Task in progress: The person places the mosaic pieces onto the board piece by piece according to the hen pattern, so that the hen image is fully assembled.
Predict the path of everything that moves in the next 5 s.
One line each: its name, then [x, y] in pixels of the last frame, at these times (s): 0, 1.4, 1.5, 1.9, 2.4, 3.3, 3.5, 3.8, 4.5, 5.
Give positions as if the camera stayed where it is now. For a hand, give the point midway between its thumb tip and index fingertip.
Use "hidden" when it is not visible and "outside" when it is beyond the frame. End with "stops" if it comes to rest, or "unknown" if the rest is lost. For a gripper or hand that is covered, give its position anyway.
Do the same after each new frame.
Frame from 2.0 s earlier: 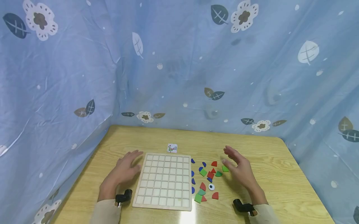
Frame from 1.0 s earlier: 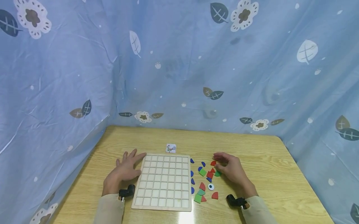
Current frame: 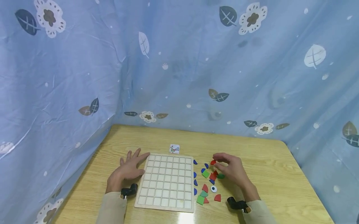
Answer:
red quarter-circle mosaic piece: [213, 162] [157, 163] stops
right hand: [215, 162] [156, 161] [156, 162] [155, 162] [155, 162] [187, 168] [204, 175] [219, 183] [216, 188] [212, 189]

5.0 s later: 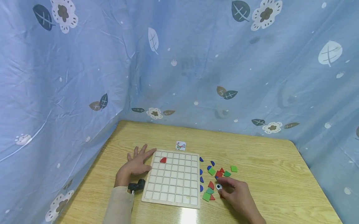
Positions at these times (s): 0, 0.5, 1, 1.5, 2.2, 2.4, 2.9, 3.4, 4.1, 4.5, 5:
round white eye mosaic piece: [219, 187] [219, 186] [212, 177] [187, 164] [165, 164] [163, 163] [161, 165] stops
right hand: [218, 187] [218, 186] [212, 178] [186, 165] [163, 164] [161, 163] [159, 165] [159, 166] [184, 175] [216, 188] [217, 200]

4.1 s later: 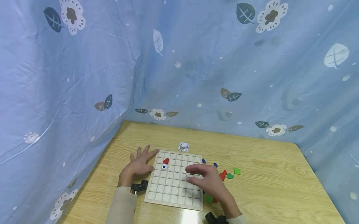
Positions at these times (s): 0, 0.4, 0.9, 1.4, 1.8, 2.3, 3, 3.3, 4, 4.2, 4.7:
small red triangle mosaic piece: [215, 201] [215, 201] [215, 201] [216, 207] [216, 206] [216, 205] [196, 182] [181, 170] [161, 164] stops
right hand: [187, 176] [219, 190] [220, 202] [218, 205] [214, 207] [215, 206] [197, 183] [181, 170] [160, 165] [157, 166] [156, 167]

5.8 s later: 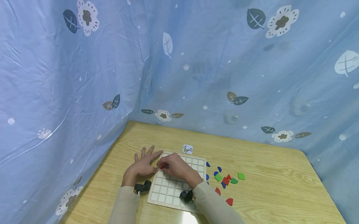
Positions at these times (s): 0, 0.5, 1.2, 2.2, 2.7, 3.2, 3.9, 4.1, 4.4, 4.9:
green square mosaic piece: [242, 176] [242, 176] [242, 176] [242, 176] [242, 176] [242, 176] [241, 176] [237, 175] [225, 174] [200, 174]
right hand: [159, 169] [159, 168] [190, 182] [251, 175] [246, 174] [244, 174] [243, 175] [240, 175] [228, 174] [203, 174]

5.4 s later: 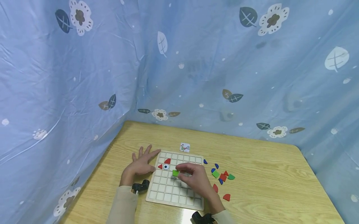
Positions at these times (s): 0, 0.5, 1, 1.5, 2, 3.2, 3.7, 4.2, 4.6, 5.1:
green square mosaic piece: [176, 173] [166, 173] stops
right hand: [177, 173] [167, 173] [166, 173] [165, 173] [166, 174] [223, 178] [216, 176] [219, 183] [219, 180] [216, 178]

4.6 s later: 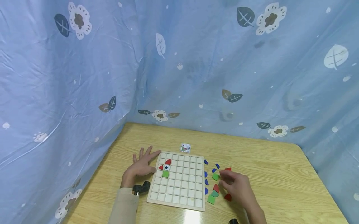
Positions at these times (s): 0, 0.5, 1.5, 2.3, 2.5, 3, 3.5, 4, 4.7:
green square mosaic piece: [215, 177] [216, 176] [212, 176] [181, 182] [174, 180] [166, 180] stops
right hand: [220, 180] [217, 178] [214, 177] [182, 183] [175, 181] [165, 180] stops

